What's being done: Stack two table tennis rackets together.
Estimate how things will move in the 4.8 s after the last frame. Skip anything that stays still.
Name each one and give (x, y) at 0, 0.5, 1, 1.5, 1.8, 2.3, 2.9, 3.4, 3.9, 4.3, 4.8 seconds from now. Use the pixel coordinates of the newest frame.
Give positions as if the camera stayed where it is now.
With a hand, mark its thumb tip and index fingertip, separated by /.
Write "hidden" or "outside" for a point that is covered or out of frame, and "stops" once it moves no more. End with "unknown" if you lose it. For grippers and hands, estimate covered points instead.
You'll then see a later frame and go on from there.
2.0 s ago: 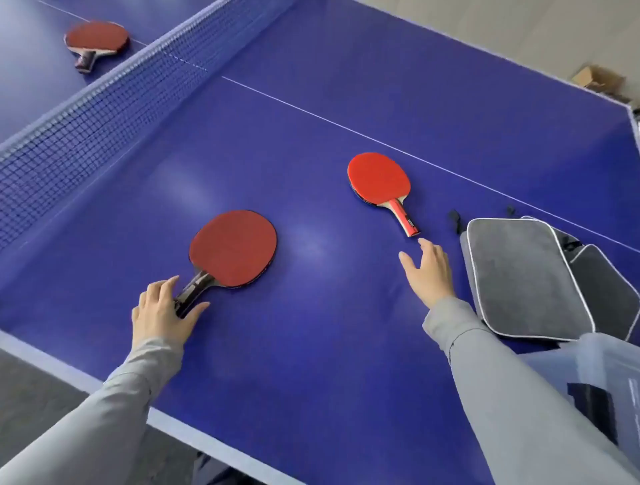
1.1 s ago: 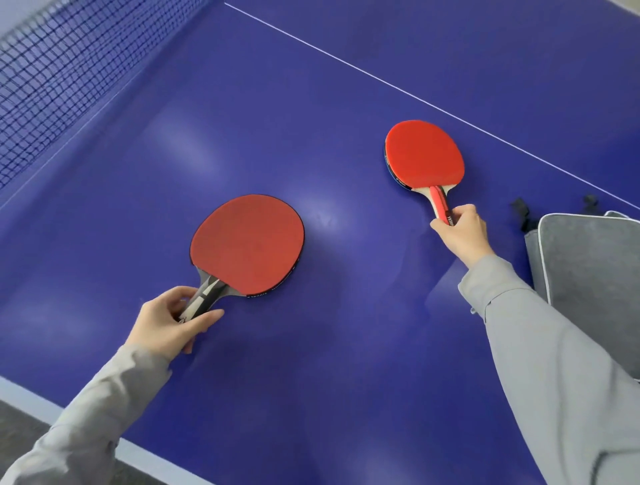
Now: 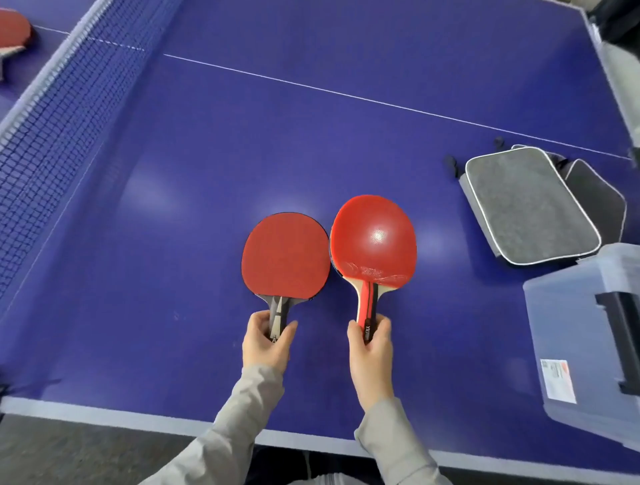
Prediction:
dark red racket with black handle: (285, 262) (274, 269) (261, 269) (260, 270) (265, 268) (201, 271) hidden hidden hidden hidden hidden
bright red racket with red-black handle: (373, 250) (319, 261) (302, 271) (303, 270) (310, 273) (252, 262) (117, 268) (116, 266) (119, 267) (118, 260) (118, 260)
left hand: (293, 321)/(281, 318) (301, 338)/(297, 318) (286, 320)/(299, 322) (309, 326)/(297, 317) (308, 323)/(297, 318) (248, 318)/(243, 315) (100, 325)/(106, 325) (90, 325)/(91, 316) (96, 325)/(98, 320) (108, 341)/(62, 320) (251, 347)/(228, 301)
right hand: (352, 322)/(358, 323) (303, 328)/(311, 328) (284, 335)/(296, 333) (281, 346)/(295, 332) (281, 371)/(308, 327) (324, 353)/(340, 321) (321, 353)/(339, 320) (322, 353)/(339, 319) (322, 353)/(340, 319) (322, 353)/(340, 319) (349, 345)/(372, 311)

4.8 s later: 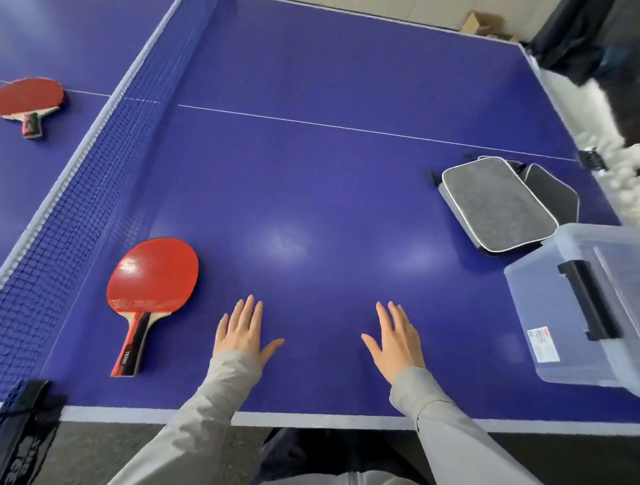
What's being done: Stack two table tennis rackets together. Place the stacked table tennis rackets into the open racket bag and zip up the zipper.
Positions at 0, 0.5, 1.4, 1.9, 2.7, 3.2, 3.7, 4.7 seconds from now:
grey zippered racket bag: (496, 205) (496, 205) (496, 205) (496, 205) (509, 175) (585, 188) (516, 268) (290, 270)
left hand: (281, 340)/(257, 303) (401, 286)/(379, 246) (594, 240)/(547, 216) (493, 205)/(454, 210) (488, 183)/(464, 181) (539, 193)/(515, 191) (485, 250)/(472, 245) (277, 244)/(271, 222)
right hand: (365, 330)/(381, 300) (478, 302)/(496, 278) outside (579, 194)/(580, 184) (545, 183)/(546, 171) outside (587, 292)/(593, 255) (321, 192)/(316, 189)

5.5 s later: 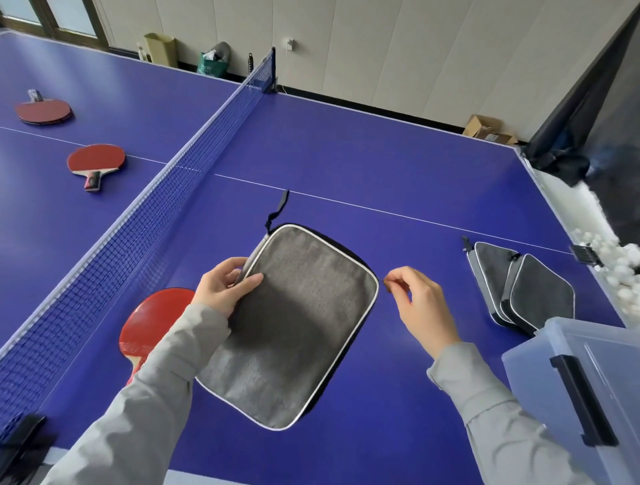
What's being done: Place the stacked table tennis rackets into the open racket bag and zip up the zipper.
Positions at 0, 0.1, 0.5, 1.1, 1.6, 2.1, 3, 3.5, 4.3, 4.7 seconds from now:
grey zippered racket bag: (290, 326) (293, 325) (305, 315) (296, 309) (290, 304) (318, 320) (338, 330) (328, 348) (319, 352) (320, 354)
left hand: (261, 277)/(259, 266) (262, 274)/(261, 266) (266, 272)/(260, 268) (245, 296)/(237, 301) (243, 304)/(229, 314) (274, 299)/(265, 301) (354, 337)/(342, 314) (249, 351)/(247, 332) (239, 362)/(237, 341) (242, 361)/(230, 343)
right hand: (390, 282)/(388, 283) (391, 288)/(390, 289) (384, 333)/(382, 332) (350, 381)/(350, 382) (304, 391)/(305, 393) (393, 325)/(363, 329) (346, 364)/(348, 347) (414, 370)/(410, 357) (401, 395)/(408, 393) (396, 397)/(409, 394)

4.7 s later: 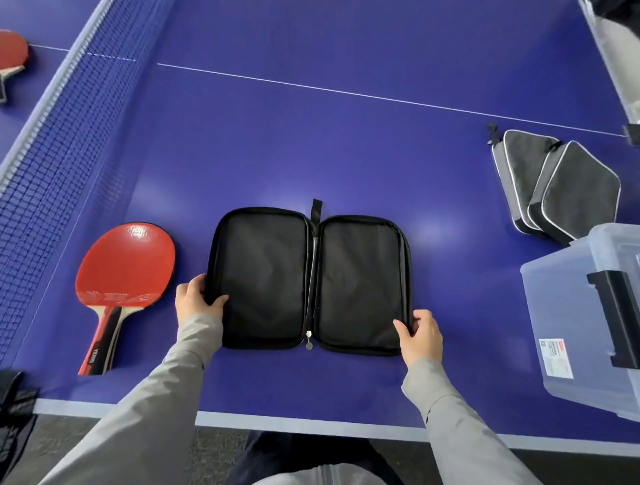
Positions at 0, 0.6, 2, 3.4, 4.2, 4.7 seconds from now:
bright red racket with red-black handle: (124, 276) (124, 276) (121, 275) (366, 263) stops
grey zippered racket bag: (312, 283) (311, 283) (311, 283) (311, 283) (310, 282) (339, 287)
left hand: (225, 298)/(209, 279) (169, 339)/(137, 327) (124, 334)/(109, 344) (367, 314)/(357, 318) (229, 323)/(205, 322) (308, 347)/(297, 310)
right hand: (398, 321)/(413, 315) (401, 340)/(413, 328) (398, 344)/(412, 332) (400, 341)/(408, 324) (400, 342)/(408, 323) (408, 334)/(417, 317)

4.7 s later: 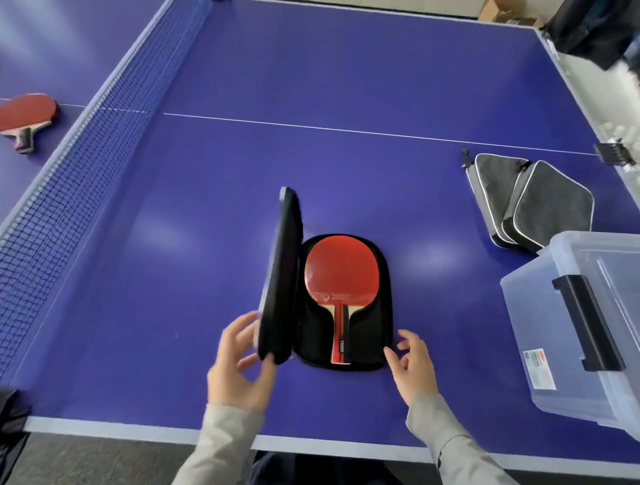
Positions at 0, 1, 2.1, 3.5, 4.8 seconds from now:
grey zippered racket bag: (305, 296) (349, 300) (358, 300) (313, 243) (330, 291)
left hand: (274, 352)/(261, 315) (314, 292)/(294, 290) (343, 293)/(330, 288) (296, 245)/(266, 253) (306, 293)/(297, 248)
right hand: (387, 348)/(397, 332) (386, 306)/(397, 304) (406, 309)/(403, 302) (364, 330)/(367, 348) (420, 248)/(418, 242)

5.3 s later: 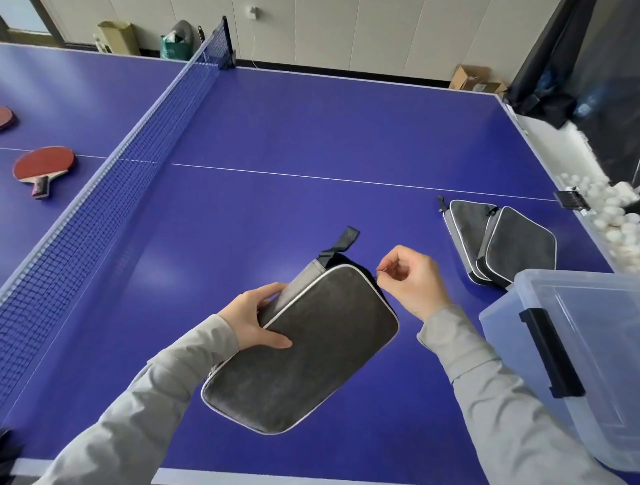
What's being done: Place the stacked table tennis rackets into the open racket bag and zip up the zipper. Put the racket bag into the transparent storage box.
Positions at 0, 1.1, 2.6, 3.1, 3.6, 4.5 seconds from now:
grey zippered racket bag: (303, 347) (174, 346) (118, 341) (121, 330) (121, 330) hidden
left hand: (292, 346)/(299, 297) (158, 348)/(150, 316) (111, 341)/(83, 311) (187, 339)/(173, 297) (391, 381)/(381, 324) (604, 353)/(563, 305)
right hand: (380, 275)/(381, 274) (297, 349)/(312, 322) (253, 386)/(278, 348) (282, 384)/(313, 349) (457, 438)/(505, 404) outside

